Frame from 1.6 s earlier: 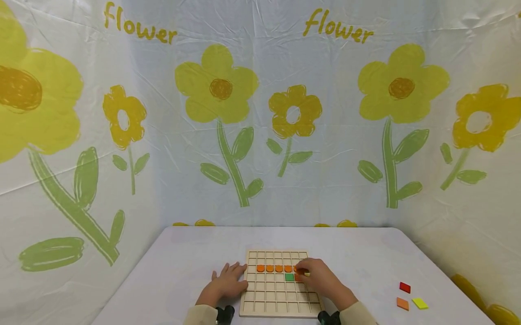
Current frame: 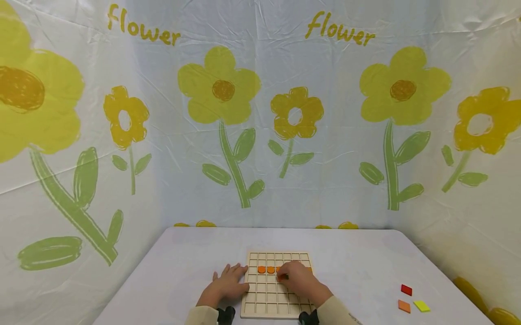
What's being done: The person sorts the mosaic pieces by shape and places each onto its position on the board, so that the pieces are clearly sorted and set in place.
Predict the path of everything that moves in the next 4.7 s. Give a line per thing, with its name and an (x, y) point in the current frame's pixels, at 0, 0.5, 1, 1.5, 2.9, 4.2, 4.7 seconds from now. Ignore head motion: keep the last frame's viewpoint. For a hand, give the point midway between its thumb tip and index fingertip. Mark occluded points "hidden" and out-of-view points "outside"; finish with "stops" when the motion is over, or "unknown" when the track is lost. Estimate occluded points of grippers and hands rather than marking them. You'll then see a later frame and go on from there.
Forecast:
right hand: (279, 284) (279, 285) (280, 285) (285, 286) (333, 286) (380, 300) (398, 309)

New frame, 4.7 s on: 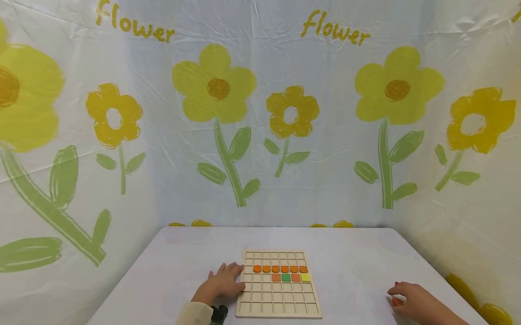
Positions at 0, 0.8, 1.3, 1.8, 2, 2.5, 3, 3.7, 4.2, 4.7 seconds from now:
orange square tile: (396, 302) (396, 303) (394, 303) (392, 299) (387, 296) (362, 286) (342, 278) (318, 273) (306, 272) (294, 272)
right hand: (392, 306) (398, 313) (398, 310) (388, 307) (381, 302) (357, 292) (338, 285) (315, 280) (301, 279) (288, 278)

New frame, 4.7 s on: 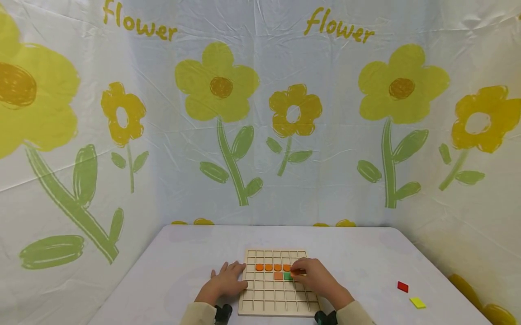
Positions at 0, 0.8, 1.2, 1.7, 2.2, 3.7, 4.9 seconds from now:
orange square tile: (297, 272) (278, 272) (273, 273) (270, 274) stops
right hand: (291, 277) (273, 278) (269, 280) (266, 282) (265, 284) (294, 283) (353, 287)

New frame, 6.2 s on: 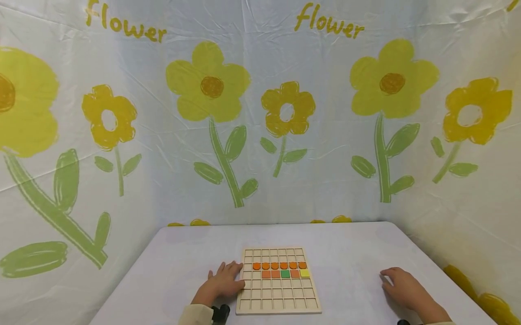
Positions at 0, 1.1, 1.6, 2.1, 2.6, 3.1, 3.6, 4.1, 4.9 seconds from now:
red square tile: hidden (395, 279) (381, 275) (355, 271) (335, 269) (318, 268) (302, 270) (288, 269) (271, 270)
right hand: (385, 282) (393, 284) (378, 280) (353, 277) (332, 275) (315, 275) (298, 276) (284, 276) (267, 276)

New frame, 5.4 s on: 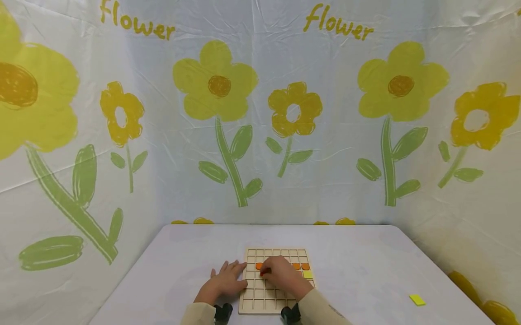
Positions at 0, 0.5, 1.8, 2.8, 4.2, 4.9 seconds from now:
right hand: (262, 278) (258, 280) (258, 280) (285, 280) (347, 287) (377, 286)

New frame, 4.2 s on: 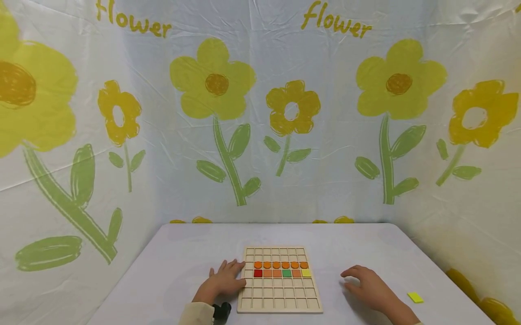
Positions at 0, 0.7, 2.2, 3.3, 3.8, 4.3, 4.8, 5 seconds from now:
yellow square tile: (415, 297) hidden (412, 295) (374, 279) (351, 274) (331, 271) (315, 269) (311, 269)
right hand: (345, 285) (375, 284) (413, 302) (369, 281) (347, 277) (328, 275) (312, 274) (306, 273)

